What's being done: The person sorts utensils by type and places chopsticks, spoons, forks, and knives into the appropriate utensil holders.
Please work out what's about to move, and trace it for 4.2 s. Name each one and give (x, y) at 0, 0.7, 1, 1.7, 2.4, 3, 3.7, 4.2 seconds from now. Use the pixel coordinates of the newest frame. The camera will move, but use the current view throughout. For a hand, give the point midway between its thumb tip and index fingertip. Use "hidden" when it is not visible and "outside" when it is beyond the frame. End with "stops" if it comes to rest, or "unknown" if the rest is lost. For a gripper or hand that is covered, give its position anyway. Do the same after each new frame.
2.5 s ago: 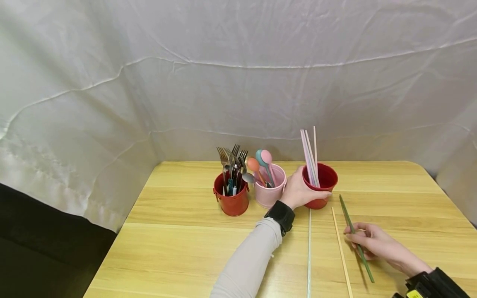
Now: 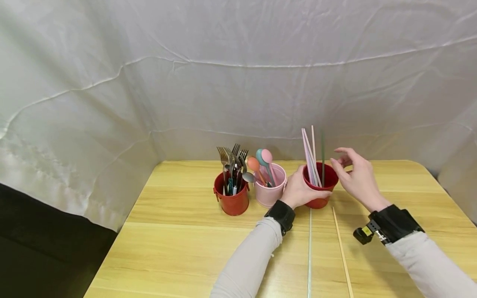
pale yellow chopstick: (343, 253) (343, 253) (343, 253) (343, 253) (342, 253) (344, 253) (359, 255) (361, 244)
right hand: (335, 157) (348, 181) (348, 195) (336, 218) (333, 238) (340, 249) (351, 248) (354, 243)

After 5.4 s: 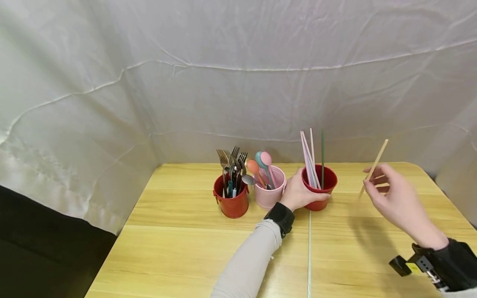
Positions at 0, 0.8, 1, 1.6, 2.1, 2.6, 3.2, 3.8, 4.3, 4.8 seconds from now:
pale yellow chopstick: (372, 171) (351, 147) (317, 162) stops
pale mint chopstick: (310, 256) (310, 256) (310, 256) (310, 256) (310, 256) (310, 256) (316, 256) (332, 256) (335, 256) (338, 256)
right hand: (366, 180) (346, 148) (337, 154) (346, 189) (328, 226) (312, 243) (314, 255) (328, 259) (331, 259) (337, 256)

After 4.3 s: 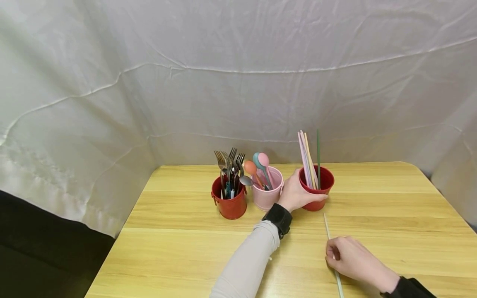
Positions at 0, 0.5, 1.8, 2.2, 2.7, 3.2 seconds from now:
pale mint chopstick: (332, 256) (336, 256) (366, 237) (366, 211) (373, 169) (354, 156)
right hand: (329, 258) (334, 256) (359, 233) (362, 209) (366, 171) (348, 157)

